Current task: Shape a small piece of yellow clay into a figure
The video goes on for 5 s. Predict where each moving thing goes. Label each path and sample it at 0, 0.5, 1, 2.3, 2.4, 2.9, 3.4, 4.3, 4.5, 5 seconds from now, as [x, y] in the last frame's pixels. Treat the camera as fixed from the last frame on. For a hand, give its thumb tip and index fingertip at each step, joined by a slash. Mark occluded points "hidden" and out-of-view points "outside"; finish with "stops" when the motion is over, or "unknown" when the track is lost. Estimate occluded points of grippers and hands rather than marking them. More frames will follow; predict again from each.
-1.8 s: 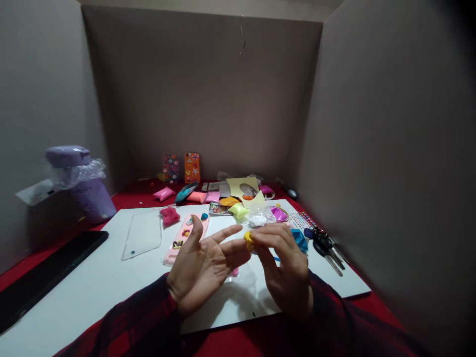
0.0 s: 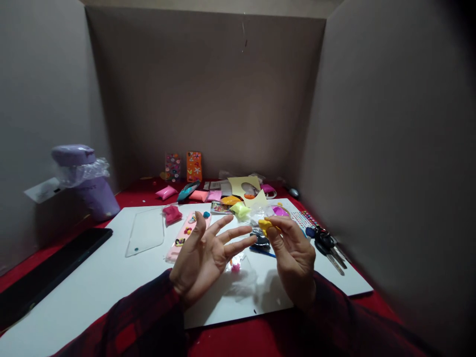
yellow clay lump: [264, 226] [252, 233] [251, 232] [237, 252] [236, 253] [226, 249] [231, 242] [236, 245] stops
left hand: [201, 212]/[235, 215] [204, 215]/[241, 220] [205, 215]/[249, 224] [228, 229]/[263, 239] [232, 232]/[259, 236] [229, 229]/[235, 251] [225, 227]/[240, 231] [233, 235]/[242, 236] [231, 233]/[241, 232] [235, 234]/[242, 233]
right hand: [269, 231]/[267, 224] [260, 237]/[253, 233] [260, 237]/[252, 233] [247, 255]/[234, 252] [248, 251]/[241, 240] [257, 234]/[250, 227] [252, 246]/[241, 243] [252, 243]/[243, 244] [253, 238]/[244, 240] [252, 243]/[243, 241]

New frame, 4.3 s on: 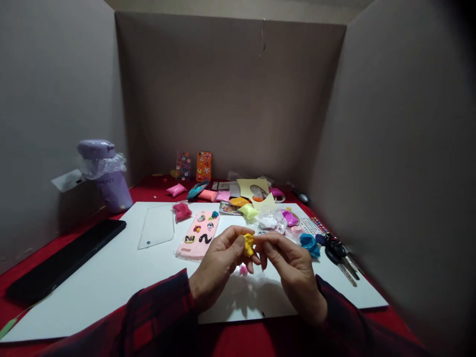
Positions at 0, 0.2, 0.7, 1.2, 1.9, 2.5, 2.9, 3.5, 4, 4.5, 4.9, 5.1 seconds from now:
yellow clay lump: [248, 244] [247, 241] [249, 243] [247, 241] [249, 244] [251, 246] [250, 246] [250, 247] [246, 245] [237, 241] [229, 235] [234, 239]
left hand: [246, 233]/[254, 235] [245, 231]/[253, 232] [248, 233]/[254, 232] [250, 237]/[250, 231] [247, 233]/[252, 232] [251, 238]/[257, 239] [248, 235]/[254, 238] [250, 236]/[253, 239] [247, 234]/[249, 235] [242, 228]/[244, 232] [243, 229]/[242, 239] [244, 228]/[246, 238]
right hand: [265, 243]/[256, 243] [266, 238]/[256, 239] [265, 243]/[255, 240] [271, 233]/[264, 239] [275, 231]/[270, 238] [272, 232]/[267, 240] [274, 229]/[272, 250] [267, 231]/[262, 242] [273, 224]/[263, 240] [286, 218]/[265, 225] stops

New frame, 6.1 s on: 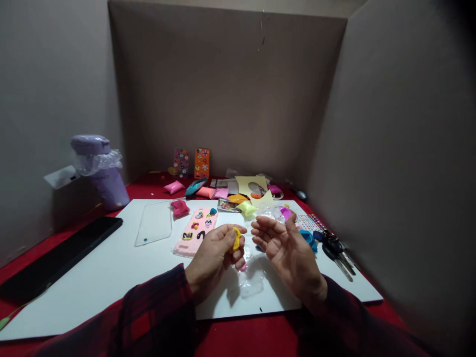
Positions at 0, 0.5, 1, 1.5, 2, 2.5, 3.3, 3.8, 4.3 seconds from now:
yellow clay lump: [237, 239] [242, 243] [244, 244] [242, 249] [240, 245] [241, 247] [238, 245] [243, 244] [238, 239]
left hand: [239, 227]/[246, 232] [242, 232]/[249, 235] [243, 232]/[251, 227] [246, 239]/[249, 238] [243, 232]/[252, 232] [247, 236]/[254, 232] [237, 245]/[246, 241] [246, 235]/[252, 235] [249, 234]/[251, 238]
right hand: [290, 214]/[262, 219] [288, 214]/[262, 220] [288, 214]/[261, 221] [286, 214]/[260, 222] [284, 215]/[258, 225] [284, 215]/[258, 225] [278, 217]/[254, 228] [277, 218]/[252, 230] [276, 219]/[251, 231]

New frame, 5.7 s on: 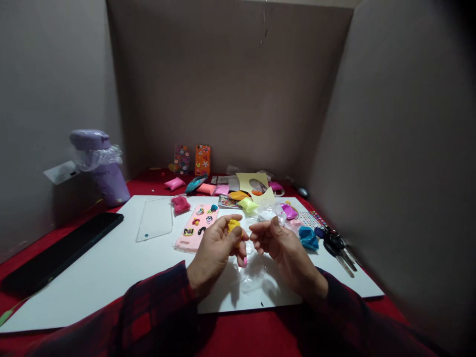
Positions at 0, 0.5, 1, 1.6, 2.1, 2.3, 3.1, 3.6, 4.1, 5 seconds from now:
yellow clay lump: [234, 226] [235, 230] [233, 224] [240, 240] [242, 230] [248, 235] [249, 236] [251, 240] stops
left hand: [245, 223]/[242, 217] [245, 224]/[245, 237] [252, 230]/[240, 211] [244, 223]/[245, 244] [242, 222]/[246, 214] [244, 225]/[249, 220] [254, 234]/[255, 235] [250, 230]/[249, 242] [250, 227]/[243, 240] [246, 225]/[246, 242]
right hand: [274, 216]/[252, 229] [267, 221]/[247, 234] [262, 227]/[248, 241] [258, 228]/[248, 241] [256, 234]/[249, 241] [247, 248]/[245, 241] [254, 243]/[253, 256] [251, 247]/[249, 252] [251, 249]/[248, 251] [253, 247]/[250, 256]

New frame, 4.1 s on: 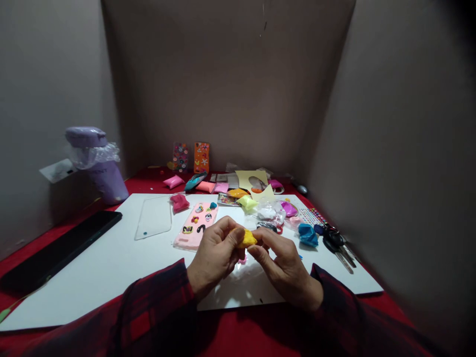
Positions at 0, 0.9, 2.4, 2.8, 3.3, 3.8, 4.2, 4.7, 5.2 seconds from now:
yellow clay lump: [248, 238] [248, 238] [248, 242] [248, 243] [248, 245] [248, 243] [251, 239] [237, 236] [240, 235]
left hand: [249, 224]/[242, 237] [245, 222]/[245, 240] [250, 227]/[245, 244] [250, 228]/[245, 245] [250, 228]/[246, 246] [248, 226]/[246, 245] [250, 225]/[249, 239] [258, 238]/[244, 238] [258, 240]/[248, 237]
right hand: [251, 246]/[247, 249] [252, 245]/[249, 253] [252, 249]/[249, 258] [252, 250]/[252, 262] [253, 251]/[253, 263] [254, 250]/[254, 262] [256, 245]/[253, 256] [255, 247]/[249, 254] [258, 243]/[244, 237]

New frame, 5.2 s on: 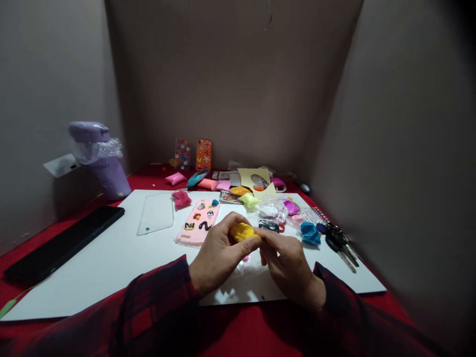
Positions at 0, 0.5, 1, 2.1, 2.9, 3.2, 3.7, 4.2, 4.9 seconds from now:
left hand: [262, 237]/[252, 234] [261, 233]/[247, 234] [252, 224]/[248, 240] [252, 224]/[248, 238] [251, 225]/[252, 233] [253, 227]/[254, 236] [253, 225]/[258, 234] [267, 240]/[253, 234] [249, 221]/[248, 240]
right hand: [261, 240]/[247, 234] [259, 241]/[250, 242] [260, 244]/[254, 244] [256, 244]/[250, 245] [253, 245]/[250, 244] [254, 247]/[251, 251] [256, 243]/[252, 249] [259, 244]/[251, 243] [255, 246]/[247, 249]

